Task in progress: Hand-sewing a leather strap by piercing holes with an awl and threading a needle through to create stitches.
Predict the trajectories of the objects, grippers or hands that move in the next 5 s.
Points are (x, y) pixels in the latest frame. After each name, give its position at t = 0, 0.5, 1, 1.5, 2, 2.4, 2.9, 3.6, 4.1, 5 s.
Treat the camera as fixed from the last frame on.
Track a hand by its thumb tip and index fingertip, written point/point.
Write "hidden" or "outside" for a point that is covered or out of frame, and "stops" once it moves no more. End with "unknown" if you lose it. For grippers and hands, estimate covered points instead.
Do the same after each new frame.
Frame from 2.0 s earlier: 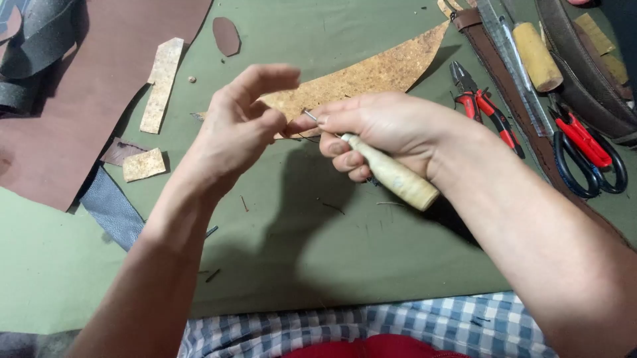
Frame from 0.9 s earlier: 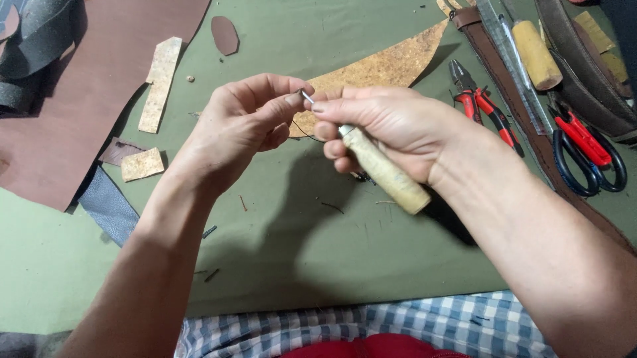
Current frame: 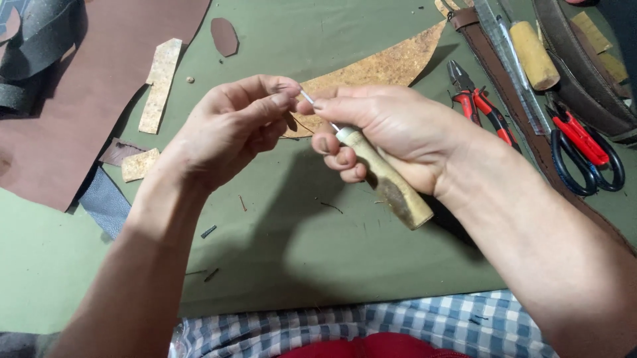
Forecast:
wooden-handled awl: (378, 171) (375, 166) (386, 152) (422, 50) (494, 121) (457, 107) stops
dark sewing thread: (302, 126) (314, 143) (313, 86) (348, 78) (337, 124) (325, 121) (329, 96) (336, 98) (372, 114) (417, 179)
small narrow cork strip: hidden hidden hidden hidden hidden hidden hidden (310, 110) (327, 128) (352, 154)
left hand: (289, 99)/(298, 95) (302, 104)/(306, 111) (301, 96)/(302, 102) (323, 101)/(327, 83) (317, 103)/(324, 100) (305, 108)/(306, 103) (323, 96)/(319, 96) (322, 119)/(325, 107) (347, 124)/(351, 121) (353, 160)/(353, 147)
right hand: (310, 106)/(303, 112) (285, 94)/(301, 91) (324, 81)/(334, 90) (390, 57)/(389, 65) (440, 77)/(431, 76) (441, 86)/(461, 58) (342, 92)/(342, 65) (349, 93)/(352, 95) (396, 109)/(400, 117) (444, 185)/(452, 199)

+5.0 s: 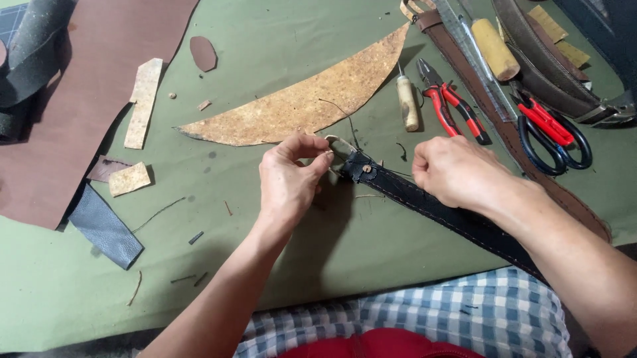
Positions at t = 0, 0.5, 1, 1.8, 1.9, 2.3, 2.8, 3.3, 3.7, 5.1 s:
black leather belt with buckle: (430, 206) (360, 165) (357, 170) (359, 177) (359, 177) (359, 177) (359, 177) (355, 162) (351, 163) (431, 206)
dark sewing thread: (393, 171) (340, 157) (341, 151) (337, 151) (339, 152) (336, 149) (341, 150) (342, 152) (353, 137) (365, 189)
small narrow cork strip: (329, 152) (329, 150) (331, 148) (333, 149) (333, 146) (332, 143) (325, 142) (323, 136) (321, 133) (307, 131)
left hand: (331, 158)/(330, 146) (334, 157)/(328, 146) (325, 153)/(325, 141) (334, 156)/(327, 141) (334, 155)/(328, 139) (332, 145)/(325, 134) (331, 149)/(322, 137) (333, 147)/(312, 133) (331, 143)/(325, 137) (319, 142)/(319, 134)
right hand: (420, 175)/(429, 187) (360, 170)/(357, 157) (366, 166)/(357, 159) (348, 156)/(340, 151) (351, 157)/(345, 154) (347, 158)/(341, 155) (354, 154)/(347, 152) (358, 172)/(357, 152) (364, 177)/(363, 179) (385, 163)/(379, 166)

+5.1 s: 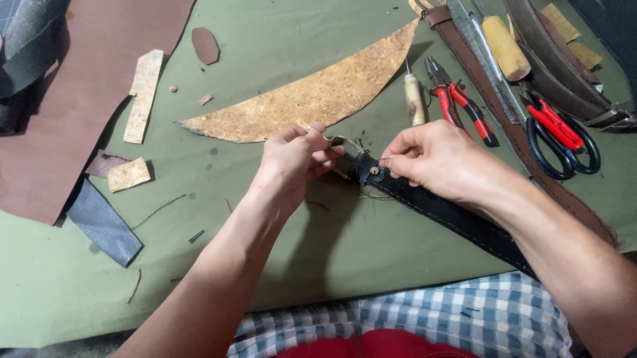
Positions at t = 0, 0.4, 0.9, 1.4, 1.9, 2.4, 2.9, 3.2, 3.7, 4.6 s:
black leather belt with buckle: (438, 211) (438, 211) (424, 206) (439, 213) (448, 217) (430, 203) (428, 213) (430, 219) (435, 221) (443, 210)
dark sewing thread: (370, 191) (370, 201) (371, 198) (373, 197) (370, 177) (351, 123) (350, 127) (352, 121) (355, 135) (356, 127)
small narrow cork strip: (313, 130) (320, 128) (334, 121) (341, 108) (347, 99) (326, 101) (332, 111) (331, 108) (332, 107) (328, 96)
left hand: (324, 142)/(324, 133) (331, 143)/(331, 131) (338, 136)/(336, 129) (344, 126)/(346, 116) (347, 124)/(357, 107) (333, 119)/(333, 107) (345, 124)/(343, 111) (343, 121)/(339, 109) (348, 121)/(345, 103) (339, 109)/(340, 109)
right hand: (392, 165)/(385, 168) (375, 156)/(372, 134) (362, 150)/(369, 157) (362, 148)/(369, 153) (353, 159)/(358, 154) (359, 140)/(360, 135) (351, 137)/(363, 135) (350, 130)/(342, 141) (367, 137)/(352, 142) (367, 132)/(361, 131)

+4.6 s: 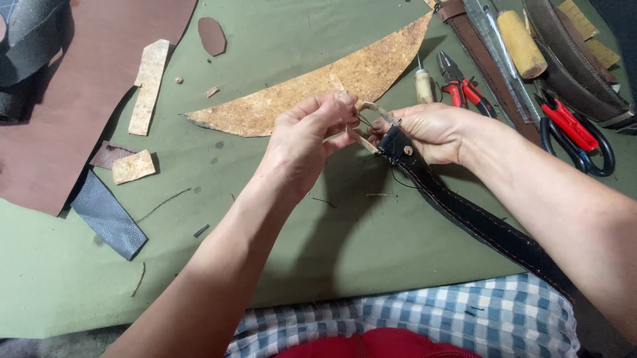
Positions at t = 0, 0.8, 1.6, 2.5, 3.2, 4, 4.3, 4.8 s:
black leather belt with buckle: (453, 209) (445, 215) (445, 222) (443, 221) (445, 220) (445, 220) (445, 220) (436, 222)
dark sewing thread: (366, 121) (368, 119) (348, 113) (334, 111) (323, 106) stops
left hand: (351, 102)/(351, 103) (349, 131)/(344, 128) (339, 150)/(349, 163) (345, 169)/(333, 173) (336, 139)/(333, 146) (337, 135)/(331, 143) (335, 137)/(331, 144) (334, 137)/(336, 143)
right hand: (376, 127)/(370, 126) (382, 113)/(382, 109) (361, 85)/(356, 90) (333, 77)/(333, 83) (312, 72)/(314, 78) (319, 71)/(319, 80) (363, 99)/(365, 106) (362, 171)/(357, 172)

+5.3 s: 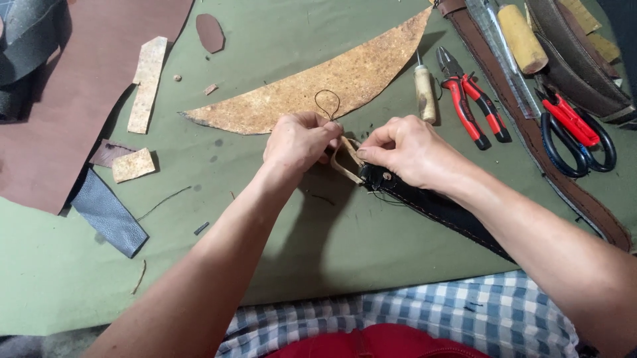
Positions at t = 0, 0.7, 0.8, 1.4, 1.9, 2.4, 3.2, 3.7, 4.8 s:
black leather belt with buckle: (443, 212) (447, 212) (447, 213) (446, 212) (448, 211) (447, 211) (446, 213) (443, 212) (372, 179)
dark sewing thread: (326, 102) (325, 104) (325, 104) (326, 104) (326, 106) (327, 105) (310, 118) (251, 120) (251, 120)
small narrow cork strip: (350, 150) (355, 148) (355, 148) (355, 144) (355, 139) (351, 135) (255, 78) (87, 59) (331, 134)
left hand: (337, 131)/(339, 138) (342, 155)/(334, 137) (339, 154)/(336, 138) (338, 154)/(336, 143) (347, 147)/(348, 141) (349, 145)/(349, 145) (263, 87)/(265, 92) (74, 67)/(86, 66) (332, 142)/(332, 147)
right hand: (368, 153)/(365, 156) (368, 152)/(364, 155) (366, 152)/(364, 155) (365, 149)/(361, 149) (364, 147)/(360, 146) (361, 148)/(359, 146) (367, 159)/(362, 154) (362, 159)/(365, 159) (383, 181)/(381, 182)

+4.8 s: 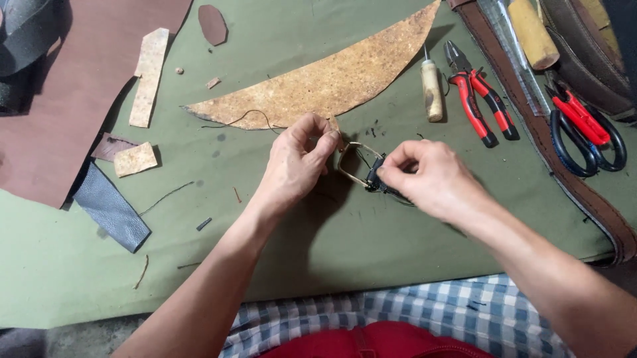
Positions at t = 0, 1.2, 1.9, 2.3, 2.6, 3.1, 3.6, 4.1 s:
black leather belt with buckle: (376, 176) (461, 215) (461, 215) (461, 215) (461, 215) (467, 205) (470, 202) (472, 203)
dark sewing thread: (254, 114) (254, 114) (384, 135) (385, 129) (396, 132) (398, 128) (418, 138) (436, 144)
small narrow cork strip: (335, 129) (330, 129) (316, 127) (312, 126) (315, 127) hidden hidden hidden
left hand: (336, 138)/(336, 143) (326, 131)/(325, 140) (308, 119)/(311, 126) (302, 119)/(306, 127) (305, 120)/(310, 128) (385, 172)/(382, 173) (390, 180)/(382, 185) (387, 183)/(385, 179)
right hand: (388, 178)/(386, 179) (466, 11)/(446, 11) (390, 115)/(399, 123) (397, 104)/(397, 113) (412, 89)/(414, 94) (417, 94)/(421, 103) (445, 105)/(444, 109) (462, 118)/(462, 122)

